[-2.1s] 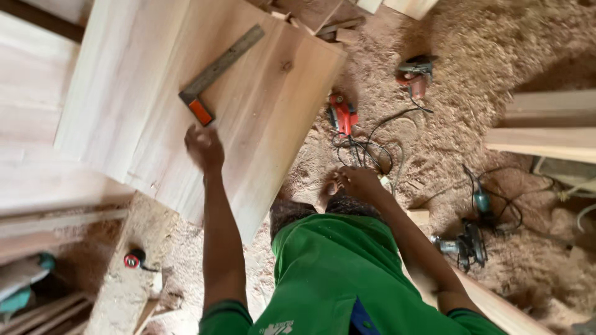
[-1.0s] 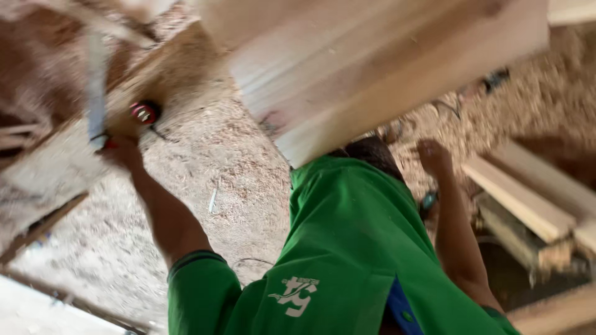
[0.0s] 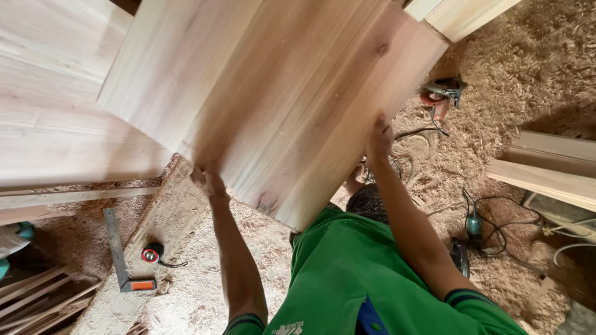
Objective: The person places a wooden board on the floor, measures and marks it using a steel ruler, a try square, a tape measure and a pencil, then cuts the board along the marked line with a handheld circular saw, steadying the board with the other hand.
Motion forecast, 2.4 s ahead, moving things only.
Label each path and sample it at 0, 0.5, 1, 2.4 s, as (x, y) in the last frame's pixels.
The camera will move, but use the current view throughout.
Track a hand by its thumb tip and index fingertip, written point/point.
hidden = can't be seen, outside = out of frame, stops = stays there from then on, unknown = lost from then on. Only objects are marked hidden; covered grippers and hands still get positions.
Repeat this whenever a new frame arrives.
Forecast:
wide pale wooden board: (270, 84) (267, 65) (315, 45) (314, 14)
red handheld circular saw: (443, 95) (443, 95) (443, 95) (496, 112)
left hand: (210, 145)/(202, 153) (274, 114)/(230, 99) (347, 53)/(322, 21) (324, 36)/(296, 20)
right hand: (381, 93)/(370, 105) (409, 144)/(403, 147) (453, 141)/(448, 140) (491, 110)/(484, 106)

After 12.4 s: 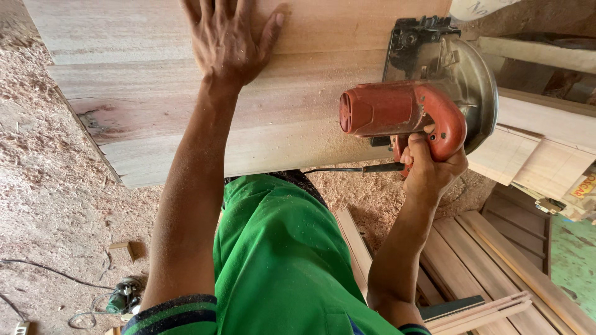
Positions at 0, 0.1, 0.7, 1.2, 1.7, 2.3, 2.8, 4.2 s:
wide pale wooden board: (233, 51) (233, 49) (232, 31) (232, 16) outside outside outside outside
red handheld circular saw: (425, 100) (425, 98) (424, 88) (430, 76) (443, 51) (454, 20) outside outside
left hand: (279, 14)/outside (280, 14)/outside (279, 29)/outside (285, 32)/outside (289, 21)/outside (292, 13)/outside (291, 6)/outside outside
right hand: (416, 134)/(427, 128) (416, 132)/(427, 126) (415, 122)/(427, 114) (421, 111)/(433, 103) (433, 90)/(444, 81) (441, 66)/(456, 55) (454, 39)/(469, 23) outside

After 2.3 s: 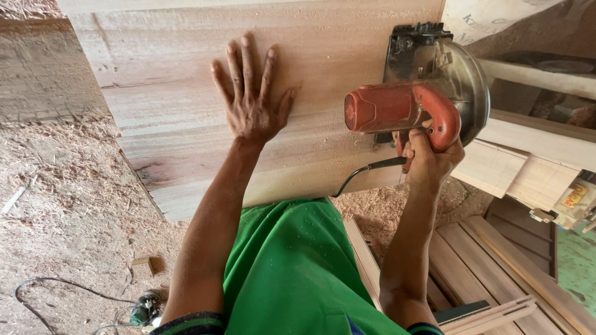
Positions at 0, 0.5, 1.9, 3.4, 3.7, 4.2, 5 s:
wide pale wooden board: (251, 67) (248, 55) outside outside outside (304, 12) (302, 40)
red handheld circular saw: (422, 98) (427, 76) outside outside outside outside outside
left hand: (298, 89)/(271, 50) (298, 86)/(270, 44) (296, 61)/(266, 12) (311, 51)/outside (312, 67)/(292, 16) (318, 78)/(300, 33) (310, 111)/(277, 87)
right hand: (415, 130)/(425, 123) (423, 113)/(432, 104) (445, 40)/(459, 31) outside outside (476, 6)/outside (434, 9)/outside

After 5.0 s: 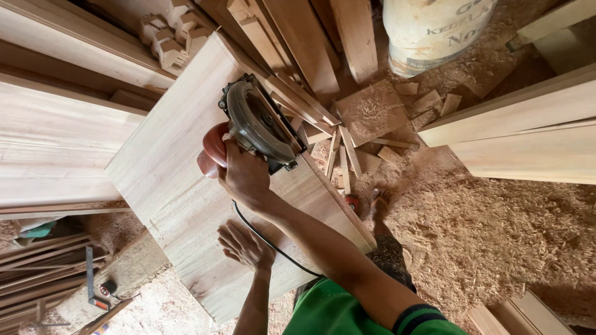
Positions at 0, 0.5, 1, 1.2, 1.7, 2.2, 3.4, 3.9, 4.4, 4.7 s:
wide pale wooden board: (223, 191) (221, 188) (218, 185) (219, 185) (218, 185) (196, 191) (222, 188) (223, 190) (225, 193) (226, 195)
red handheld circular saw: (250, 130) (245, 123) (237, 116) (235, 113) (229, 109) (221, 116) (211, 106) (204, 96) (193, 88) (188, 83)
left hand: (251, 225)/(225, 221) (252, 226)/(225, 222) (252, 225)/(225, 221) (253, 225)/(225, 221) (255, 228)/(228, 225) (256, 231)/(233, 224) (297, 238)/(285, 224) (297, 236)/(286, 222) stops
right hand: (218, 162)/(226, 143) (213, 159)/(221, 139) (207, 150)/(213, 127) (204, 146)/(210, 124) (203, 139)/(207, 118) (224, 137)/(222, 126) (223, 131)/(216, 125) (216, 124)/(210, 118) (207, 117)/(199, 109) (202, 112)/(195, 104)

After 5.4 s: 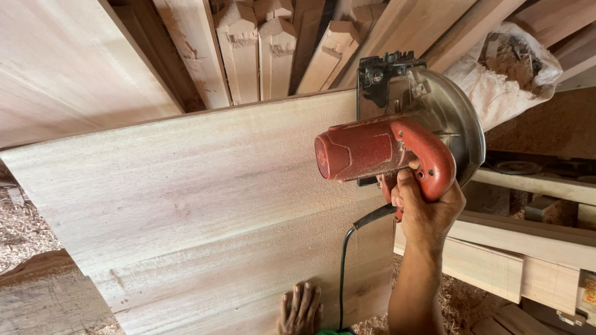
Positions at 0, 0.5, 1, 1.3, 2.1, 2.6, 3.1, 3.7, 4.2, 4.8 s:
wide pale wooden board: (233, 237) (234, 239) (234, 234) (237, 230) (249, 244) (275, 274) (275, 274) (275, 274) (275, 274) (220, 257)
red handheld circular saw: (405, 133) (406, 125) (397, 110) (393, 113) (464, 307) (451, 315) (446, 320) outside outside outside
left hand: (321, 306)/(318, 287) (320, 302)/(316, 285) (313, 298)/(309, 281) (308, 294)/(304, 275) (297, 282)/(285, 268) (451, 314)/(488, 296) (455, 328)/(478, 321) (372, 320)/(381, 307) (180, 324)/(182, 317) (160, 310)/(146, 297)
right hand: (403, 171)/(413, 164) (404, 165)/(413, 155) (391, 136)/(401, 123) (379, 140)/(394, 135) (455, 322)/(464, 312) (437, 334)/(439, 323) outside/(431, 329) outside outside outside

